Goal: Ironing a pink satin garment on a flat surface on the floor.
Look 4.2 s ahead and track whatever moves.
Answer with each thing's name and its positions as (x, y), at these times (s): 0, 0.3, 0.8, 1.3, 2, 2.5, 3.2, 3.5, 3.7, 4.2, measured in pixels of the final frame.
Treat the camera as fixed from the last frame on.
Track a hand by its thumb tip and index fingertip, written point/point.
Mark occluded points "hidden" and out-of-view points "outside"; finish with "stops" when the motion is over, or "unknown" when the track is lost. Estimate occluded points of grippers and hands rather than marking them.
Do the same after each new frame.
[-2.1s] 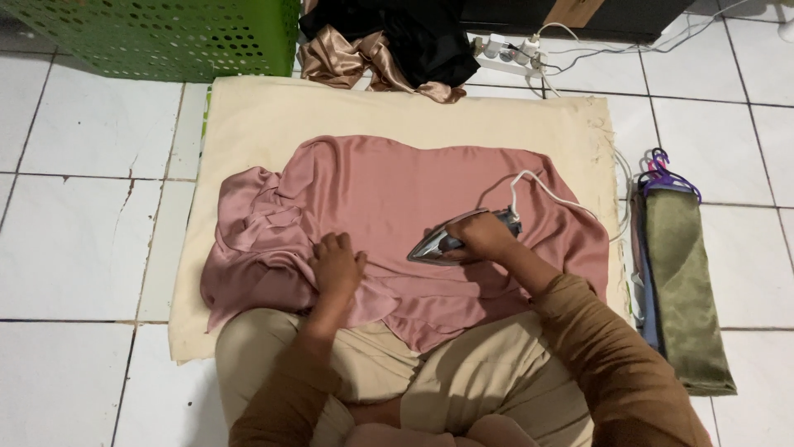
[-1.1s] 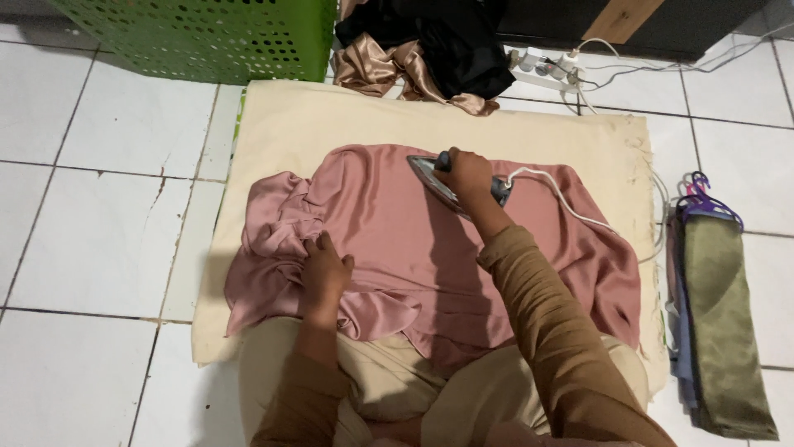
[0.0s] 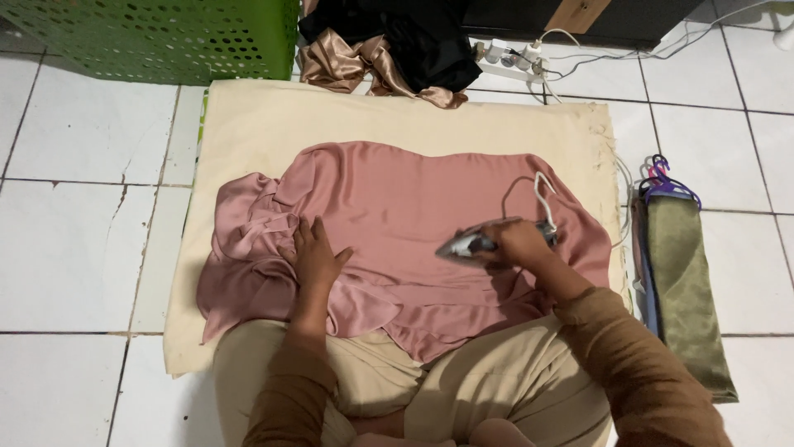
dark gray electric iron: (494, 245) (495, 215) (453, 189) (409, 205) (501, 203) (455, 244) (424, 243) (464, 174) (454, 183) (415, 205)
left hand: (352, 252)/(318, 219) (352, 257)/(316, 218) (353, 263)/(313, 220) (350, 267)/(310, 221) (351, 265)/(307, 219) (352, 266)/(306, 219) (352, 268)/(308, 220) (350, 270)/(308, 221) (350, 268)/(306, 220) (345, 272)/(307, 223)
right hand: (482, 262)/(490, 236) (474, 207)/(492, 197) (435, 184)/(451, 170) (393, 212)/(400, 197) (481, 194)/(504, 187) (446, 265)/(453, 244) (410, 265)/(422, 245) (446, 167)/(463, 157) (434, 178)/(448, 165) (406, 206)/(409, 190)

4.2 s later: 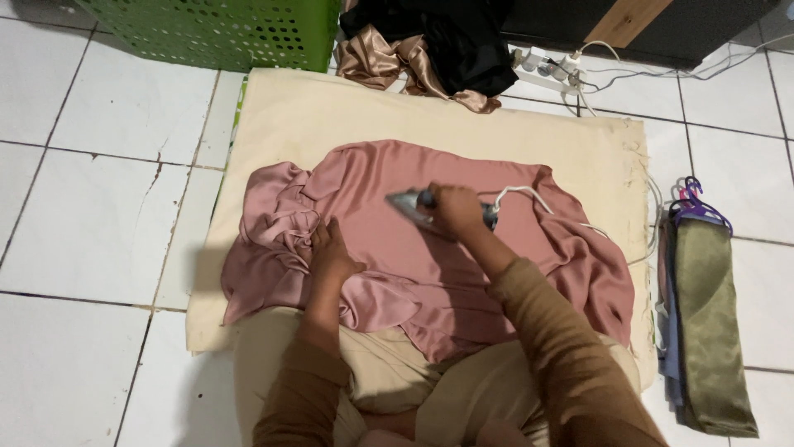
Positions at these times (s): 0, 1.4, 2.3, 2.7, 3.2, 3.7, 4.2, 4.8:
dark gray electric iron: (440, 211) (531, 210) (657, 167) (648, 173) stops
pink satin garment: (423, 247) (423, 247) (423, 247) (423, 247) (421, 249) (423, 223) (419, 229) (415, 231)
left hand: (365, 271)/(332, 219) (367, 272)/(331, 220) (358, 242)/(328, 218) (345, 231)/(330, 215) (329, 204)/(329, 196) (349, 147)/(332, 115) (320, 296)/(317, 263) (386, 311)/(391, 305)
right hand: (430, 211)/(435, 196) (513, 199)/(535, 195) (699, 176)/(683, 170) (679, 184)/(663, 192) (543, 217)/(536, 203) (564, 136)/(571, 130) (530, 301)/(525, 264) (584, 250)/(587, 243)

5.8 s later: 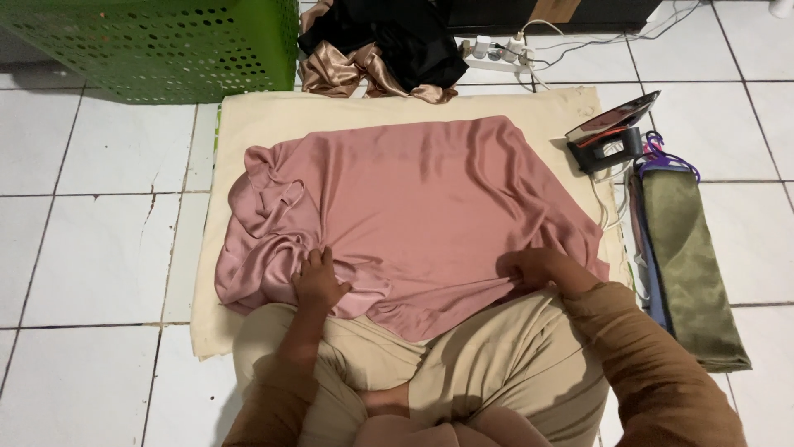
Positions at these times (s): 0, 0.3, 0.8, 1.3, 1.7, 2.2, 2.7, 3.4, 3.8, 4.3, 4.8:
dark gray electric iron: (608, 137) (608, 137) (608, 137) (608, 137) (608, 137) (608, 137) (603, 121) (444, 229) (475, 182) (423, 173) (388, 198)
left hand: (349, 286)/(327, 250) (338, 289)/(323, 258) (326, 292)/(315, 290) (339, 265)/(332, 267) (336, 287)/(324, 258) (402, 297)/(399, 287) (420, 317)/(425, 288) (371, 250)/(357, 228) (368, 257)/(336, 224) (353, 250)/(312, 224) (346, 250)/(305, 228)
right hand: (510, 300)/(507, 274) (528, 289)/(513, 285) (529, 286)/(509, 289) (514, 279)/(521, 270) (557, 250)/(567, 244) (629, 151)/(656, 147) (618, 114)/(634, 109) (421, 241)/(425, 225) (455, 170)/(469, 160) (403, 169)/(409, 152) (372, 210)/(374, 194)

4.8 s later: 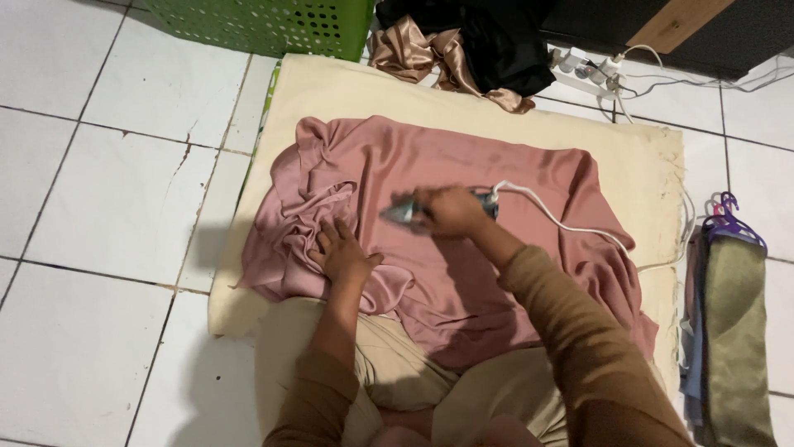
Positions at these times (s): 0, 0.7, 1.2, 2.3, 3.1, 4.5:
dark gray electric iron: (438, 211) (514, 236) (510, 265) (461, 189) (527, 266) (457, 247)
left hand: (379, 255)/(339, 221) (377, 259)/(338, 221) (416, 278)/(411, 267) (398, 277)/(393, 277) (400, 282)/(389, 286) (387, 277)/(378, 267)
right hand: (420, 222)/(425, 204) (497, 226)/(512, 215) (489, 267)/(502, 252) (439, 179)/(458, 165) (505, 262)/(521, 250) (433, 255)/(437, 233)

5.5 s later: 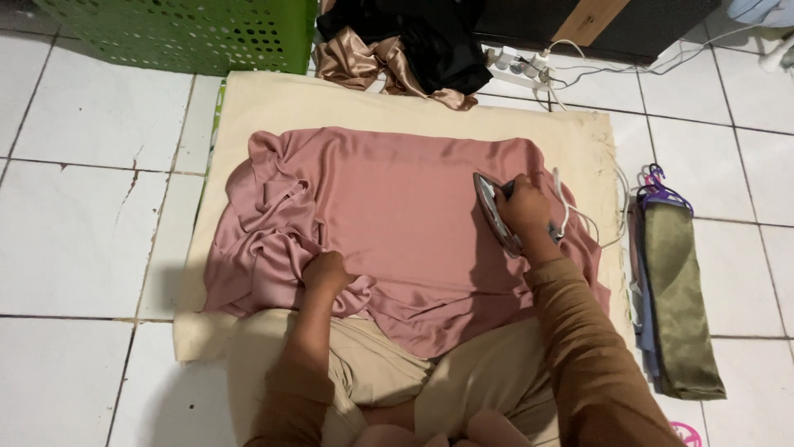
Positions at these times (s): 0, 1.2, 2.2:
dark gray electric iron: (511, 215) (431, 226) (391, 217)
right hand: (495, 193)/(517, 190) (413, 234)/(420, 216) (370, 229)/(374, 209)

